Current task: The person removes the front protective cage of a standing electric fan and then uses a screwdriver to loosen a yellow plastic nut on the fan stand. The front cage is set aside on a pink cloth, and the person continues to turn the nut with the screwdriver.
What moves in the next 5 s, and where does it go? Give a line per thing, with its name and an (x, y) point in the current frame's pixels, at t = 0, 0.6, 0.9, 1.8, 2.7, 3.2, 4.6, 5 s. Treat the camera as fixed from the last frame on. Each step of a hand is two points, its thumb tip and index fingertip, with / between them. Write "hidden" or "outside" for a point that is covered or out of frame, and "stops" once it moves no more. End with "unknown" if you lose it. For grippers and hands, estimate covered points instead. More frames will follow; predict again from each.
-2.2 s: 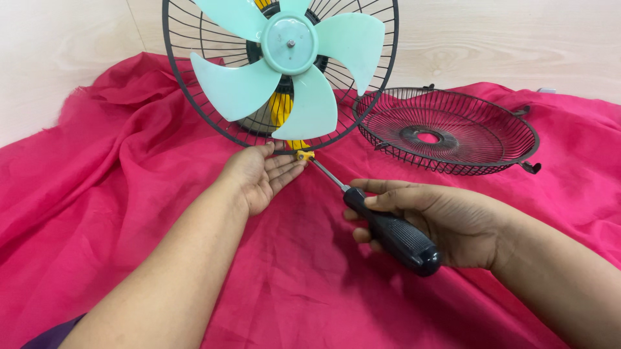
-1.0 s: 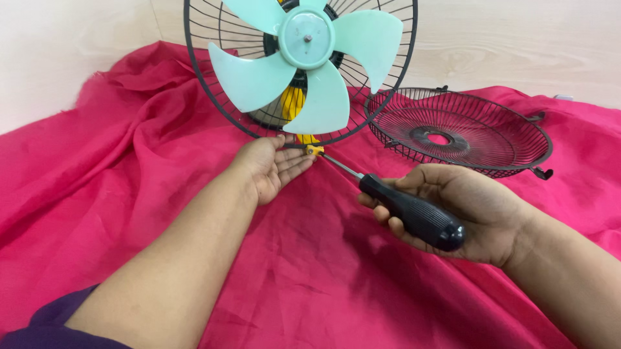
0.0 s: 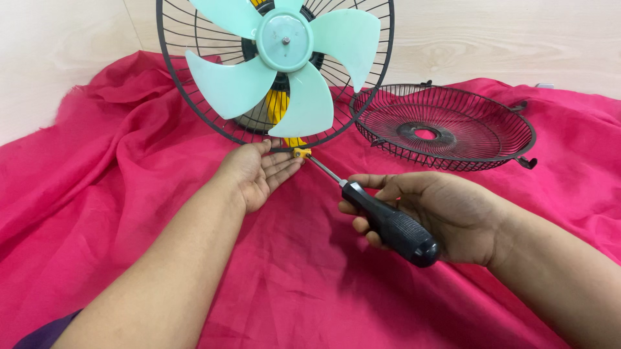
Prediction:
right hand: (377, 191)/(348, 184) (374, 186)/(346, 207) (370, 192)/(344, 207) (368, 196)/(353, 209) (370, 180)/(351, 208) (365, 190)/(348, 210) (372, 182)/(353, 201) (376, 188)/(351, 189)

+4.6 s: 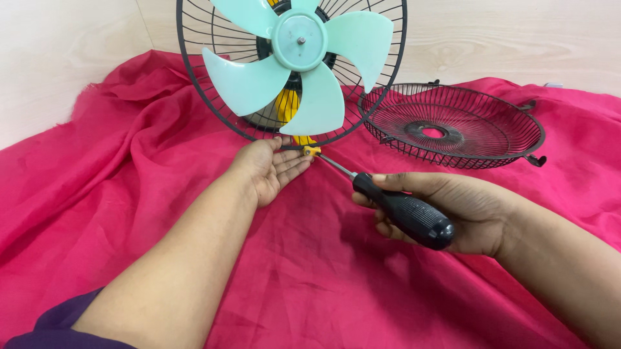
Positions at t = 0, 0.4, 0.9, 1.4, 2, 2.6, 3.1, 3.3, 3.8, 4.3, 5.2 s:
black-handled screwdriver: (393, 205) (387, 209) (398, 202) (384, 211) (386, 207) (390, 198) (392, 201) (383, 195) (376, 202) (384, 205) (373, 205)
right hand: (381, 177)/(362, 196) (385, 183)/(360, 185) (373, 176)/(354, 200) (382, 186)/(358, 198) (377, 182)/(355, 195) (385, 175)/(356, 186) (377, 166)/(362, 188) (384, 170)/(364, 172) (372, 177)/(353, 191) (383, 184)/(351, 197) (369, 178)/(346, 193)

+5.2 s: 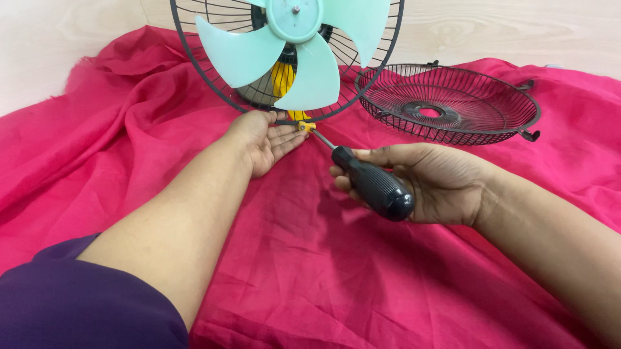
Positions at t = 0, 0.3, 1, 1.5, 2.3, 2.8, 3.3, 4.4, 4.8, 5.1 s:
black-handled screwdriver: (365, 176) (388, 170) (382, 169) (383, 170) (389, 184) (399, 184) (400, 171) (365, 161) stops
small metal screw: hidden hidden hidden hidden hidden hidden (312, 128) (307, 126) (307, 126) (325, 137)
right hand: (362, 149)/(340, 165) (373, 138)/(355, 155) (371, 139)/(345, 165) (370, 143)/(357, 160) (368, 162)/(352, 152) (381, 178)/(361, 160) (389, 197)/(362, 177) (312, 131)/(320, 127) (316, 144)/(320, 136) (343, 153)/(343, 145)

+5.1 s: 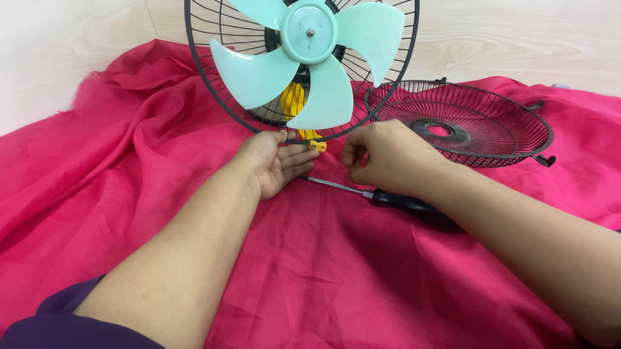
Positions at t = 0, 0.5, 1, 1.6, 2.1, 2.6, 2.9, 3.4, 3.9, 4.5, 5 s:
black-handled screwdriver: (398, 202) (398, 202) (422, 204) (403, 209) (400, 202) (403, 206) (408, 199) (405, 206) (414, 178) (414, 189) (404, 181)
small metal screw: (336, 158) (374, 182) hidden hidden hidden hidden hidden hidden hidden hidden hidden
right hand: (355, 176)/(355, 167) (382, 221)/(380, 183) (401, 183)/(398, 208) (390, 183)/(364, 185) (383, 174)/(372, 190) (376, 180)/(349, 175) (372, 180)/(356, 168) (367, 196)/(366, 171) (392, 161)/(365, 179) (385, 183)/(370, 173) (398, 189)/(379, 156)

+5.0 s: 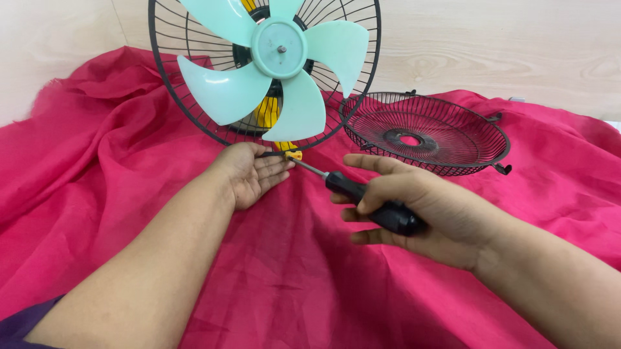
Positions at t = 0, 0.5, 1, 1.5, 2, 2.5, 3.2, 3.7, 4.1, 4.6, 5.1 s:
black-handled screwdriver: (363, 197) (354, 206) (362, 199) (358, 210) (357, 199) (359, 205) (369, 202) (336, 198) (364, 190) (347, 205) (360, 203)
right hand: (366, 200)/(350, 167) (361, 231)/(332, 176) (365, 181)/(345, 181) (347, 202)/(336, 185) (360, 206)/(341, 165) (360, 221)/(327, 181) (356, 183)/(342, 187) (348, 218)/(344, 195) (361, 188)/(355, 154) (344, 224)/(331, 199) (350, 218)/(345, 185)

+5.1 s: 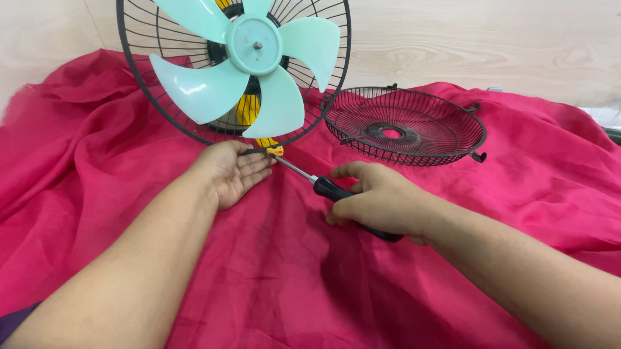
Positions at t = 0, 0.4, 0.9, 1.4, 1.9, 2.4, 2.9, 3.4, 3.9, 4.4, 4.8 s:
black-handled screwdriver: (344, 199) (347, 201) (338, 199) (337, 211) (330, 189) (335, 201) (324, 205) (348, 188) (346, 200) (342, 205) (353, 196)
right hand: (334, 214)/(329, 182) (333, 178)/(328, 200) (330, 213)/(322, 186) (318, 193)/(313, 177) (322, 199)/(320, 179) (320, 202)/(304, 166) (318, 223)/(310, 177) (347, 170)/(330, 174) (342, 182)/(328, 206) (330, 212)/(320, 184) (354, 178)/(323, 169)

